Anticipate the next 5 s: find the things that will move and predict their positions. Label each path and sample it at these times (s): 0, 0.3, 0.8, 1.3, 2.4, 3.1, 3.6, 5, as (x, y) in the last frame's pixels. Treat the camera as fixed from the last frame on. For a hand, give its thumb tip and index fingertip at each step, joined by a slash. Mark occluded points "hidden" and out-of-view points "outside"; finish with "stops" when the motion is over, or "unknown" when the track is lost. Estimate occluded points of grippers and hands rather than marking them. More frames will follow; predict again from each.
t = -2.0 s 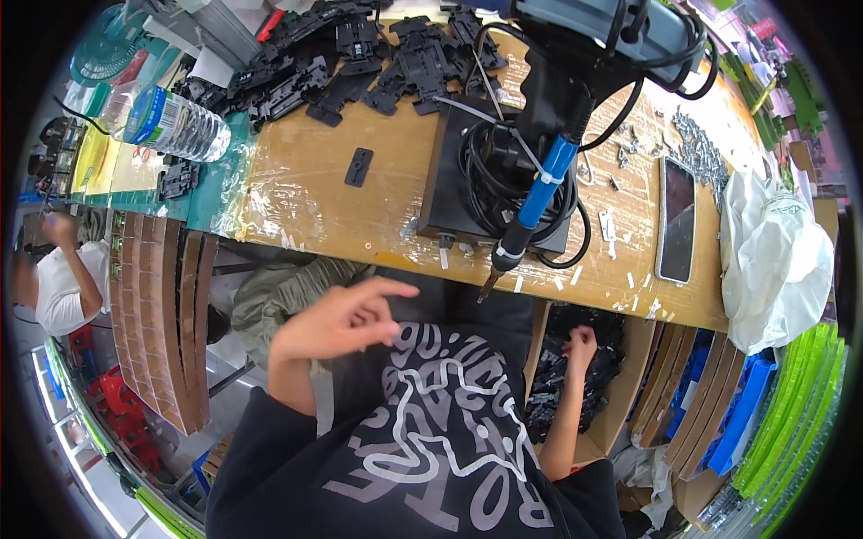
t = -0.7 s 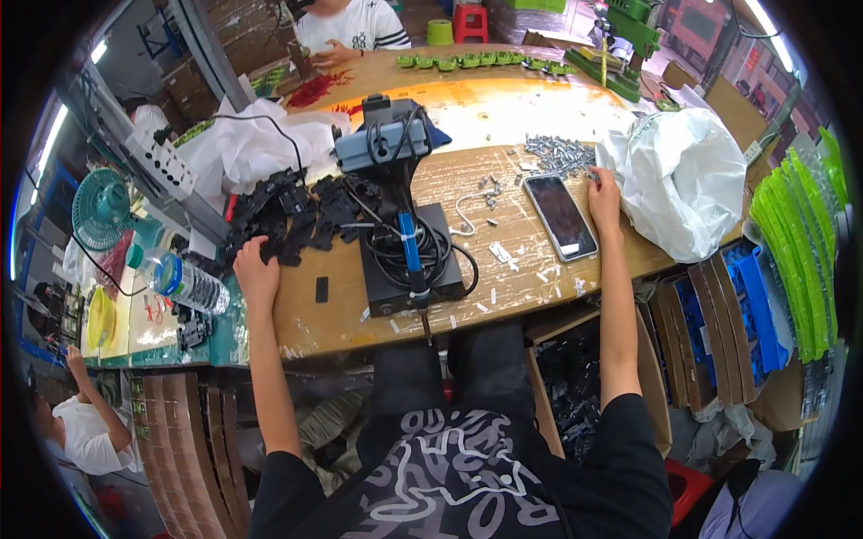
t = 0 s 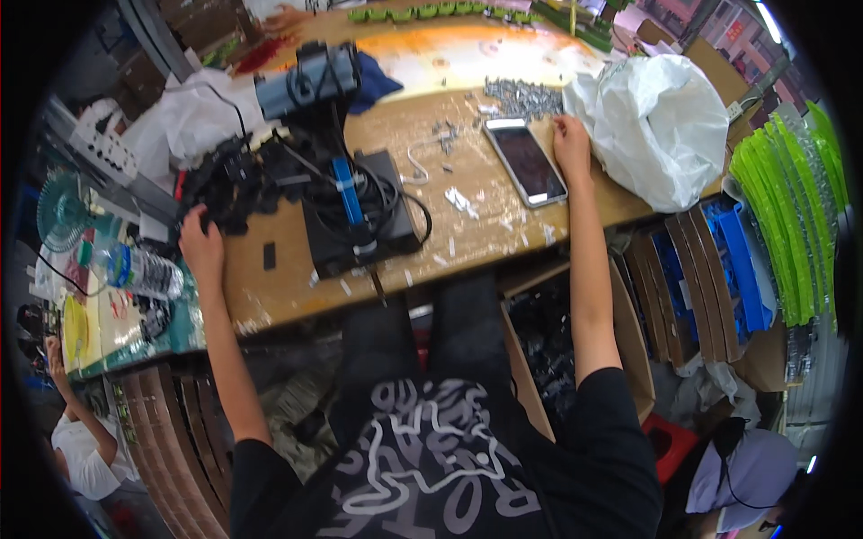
black plastic toy car chassis: (198, 205) (178, 222) (326, 295) (419, 326) (411, 397) (400, 363) (402, 363) (393, 360)
small metal contact strip: hidden hidden (532, 220) (436, 292) hidden (399, 318) stops
left hand: (209, 223)/(202, 205) (193, 230)/(180, 220) (338, 306)/(335, 288) (432, 341)/(423, 323) (414, 361)/(426, 355) (393, 335)/(389, 325) (394, 332)/(390, 322) (386, 327)/(385, 319)
right hand: (560, 128)/(557, 122) (563, 136)/(563, 133) (538, 225)/(541, 214) (448, 291)/(446, 256) (429, 351)/(427, 343) (415, 367)/(414, 343) (414, 365)/(414, 340) (404, 356)/(408, 341)

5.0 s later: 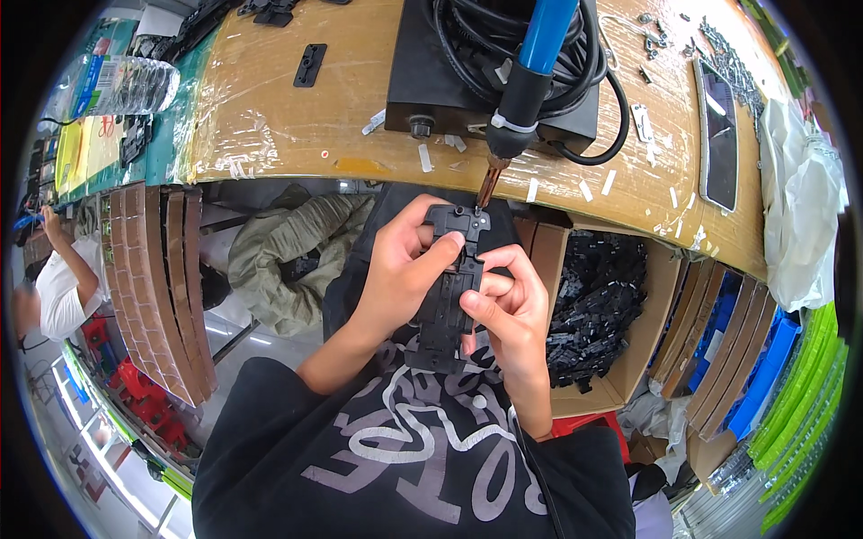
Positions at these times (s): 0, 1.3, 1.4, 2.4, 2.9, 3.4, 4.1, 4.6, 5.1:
black plastic toy car chassis: hidden hidden hidden hidden hidden hidden outside outside (184, 141)
left hand: (457, 235)/(460, 220) (460, 230)/(461, 214) (460, 230)/(461, 213) (463, 229)/(464, 208) (464, 229)/(463, 214) (319, 214)/(343, 198) (222, 10)/outside (199, 1)/outside (151, 113)/(186, 69)
right hand: (467, 292)/(479, 267) (475, 287)/(480, 259) (475, 287)/(481, 259) (476, 283)/(481, 259) (478, 283)/(482, 257) (594, 261)/(599, 263) (772, 220)/(780, 212) (733, 99)/(731, 86) (744, 97)/(745, 102)

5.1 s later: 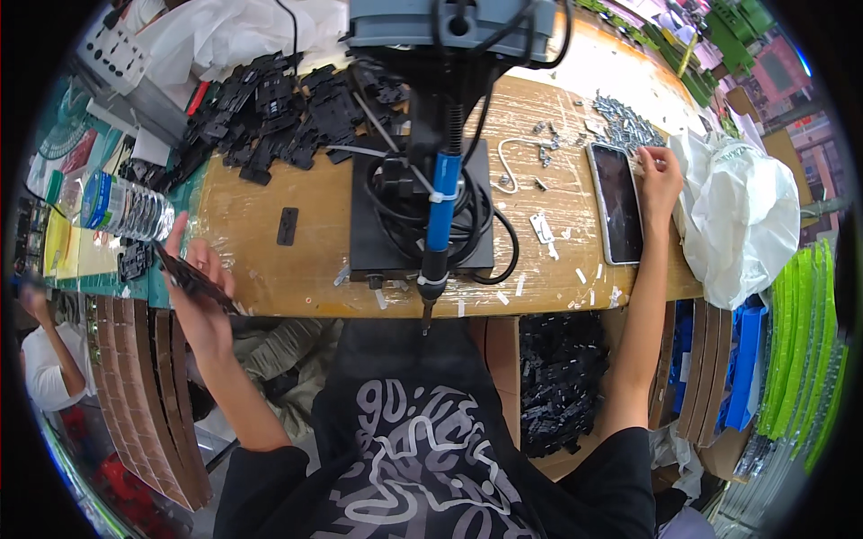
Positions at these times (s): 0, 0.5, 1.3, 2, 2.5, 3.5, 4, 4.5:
black plastic toy car chassis: (197, 282) (257, 344) (377, 369) (413, 447) (436, 436) (446, 437) (449, 441) (437, 444)
small metal contact strip: (639, 156) (615, 193) (489, 347) (467, 379) (464, 388) (477, 390) (496, 406) hidden
left hand: (170, 255)/(189, 216) (247, 318)/(282, 361) (356, 355)/(407, 355) (401, 470)/(395, 464) (424, 460)/(404, 456) (439, 457)/(420, 454) (464, 407)/(463, 377) (447, 420)/(478, 403)
right hand: (643, 150)/(646, 154) (674, 231)/(680, 211) (482, 360)/(511, 338) (467, 392)/(478, 368) (471, 389)/(474, 375) (483, 385)/(492, 376) (513, 396)/(540, 373) (483, 407)/(498, 386)

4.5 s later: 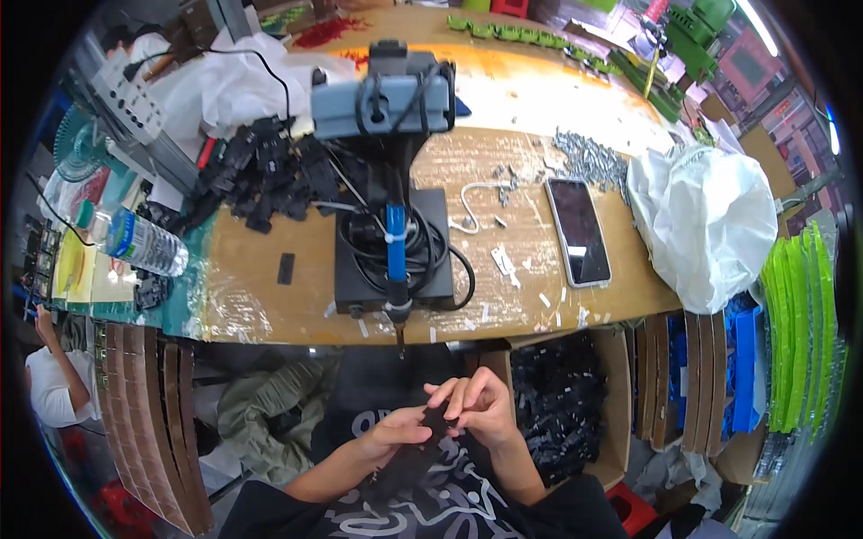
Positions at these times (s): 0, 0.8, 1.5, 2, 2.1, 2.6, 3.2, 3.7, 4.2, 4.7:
black plastic toy car chassis: (415, 455) (395, 413) (403, 412) (405, 413) (405, 413) (400, 409) stops
left hand: (423, 433)/(454, 420) (396, 383)/(397, 371) (400, 382)/(402, 370) (403, 381)/(404, 371) (403, 382)/(404, 371) (398, 378)/(399, 368) (402, 383)/(403, 370) (402, 380)/(400, 367) stops
right hand: (456, 421)/(470, 403) (408, 410)/(412, 397) (416, 408)/(421, 396) (420, 408)/(425, 395) (419, 409)/(424, 396) (415, 405)/(418, 392) (418, 410)/(422, 396) (416, 405)/(419, 392) stops

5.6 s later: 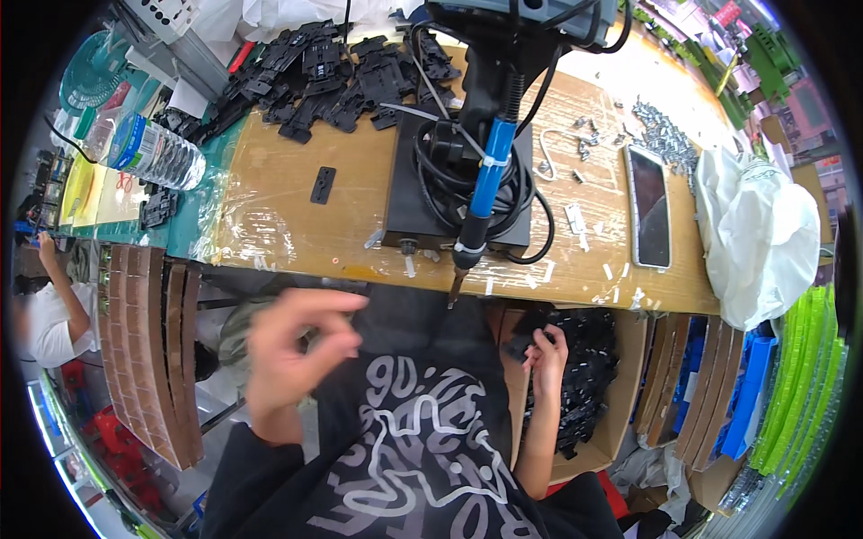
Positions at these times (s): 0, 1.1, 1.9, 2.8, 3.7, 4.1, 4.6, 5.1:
black plastic toy car chassis: hidden hidden hidden (274, 63) (245, 53) (301, 259) (448, 339) (451, 350)
small metal contact strip: hidden hidden hidden hidden hidden (631, 249) (535, 321) (498, 319)
right hand: (539, 332)/(545, 329) (676, 243)/(690, 225) (675, 180)/(674, 171) (683, 189)/(679, 179) (701, 182)/(702, 175) (634, 251)/(650, 245) (529, 329)/(551, 306) (493, 329)/(514, 308)

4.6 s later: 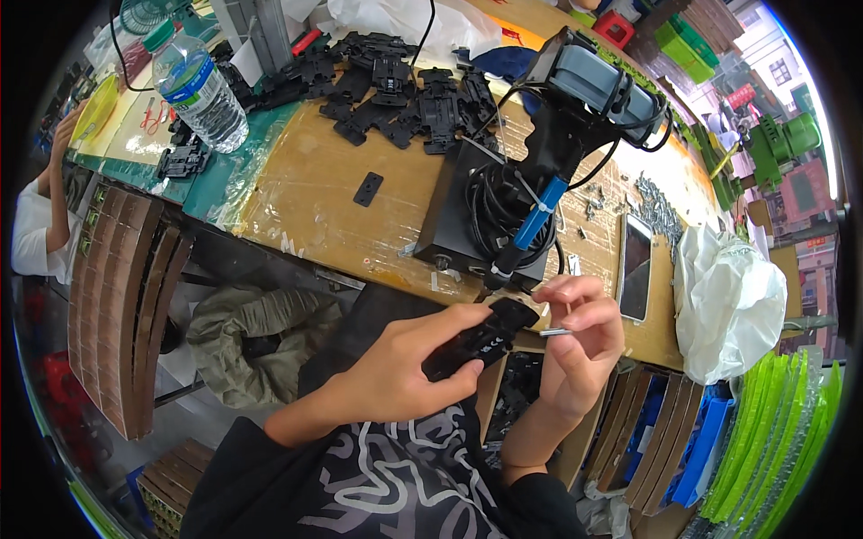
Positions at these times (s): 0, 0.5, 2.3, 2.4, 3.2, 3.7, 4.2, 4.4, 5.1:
black plastic toy car chassis: (475, 342) (476, 353) (403, 391) (402, 390) (434, 374) (433, 377) (433, 378) (431, 376) (433, 371)
small metal contact strip: (554, 331) (523, 329) (455, 375) (457, 370) (458, 327) stops
left hand: (475, 368)/(487, 309) (475, 373)/(502, 318) (441, 365)/(451, 377) (439, 361)/(451, 373) (444, 333)/(443, 328) (443, 336)/(443, 330) (444, 338)/(440, 331) (443, 336)/(439, 331) (445, 331)/(445, 323)
right hand: (549, 338)/(567, 322) (517, 337)/(537, 321) (460, 375)/(461, 368) (459, 370)/(459, 363) (450, 368)/(452, 358) (452, 368)/(451, 359) (447, 367)/(446, 359) (447, 366)/(446, 359) (452, 361)/(453, 353)

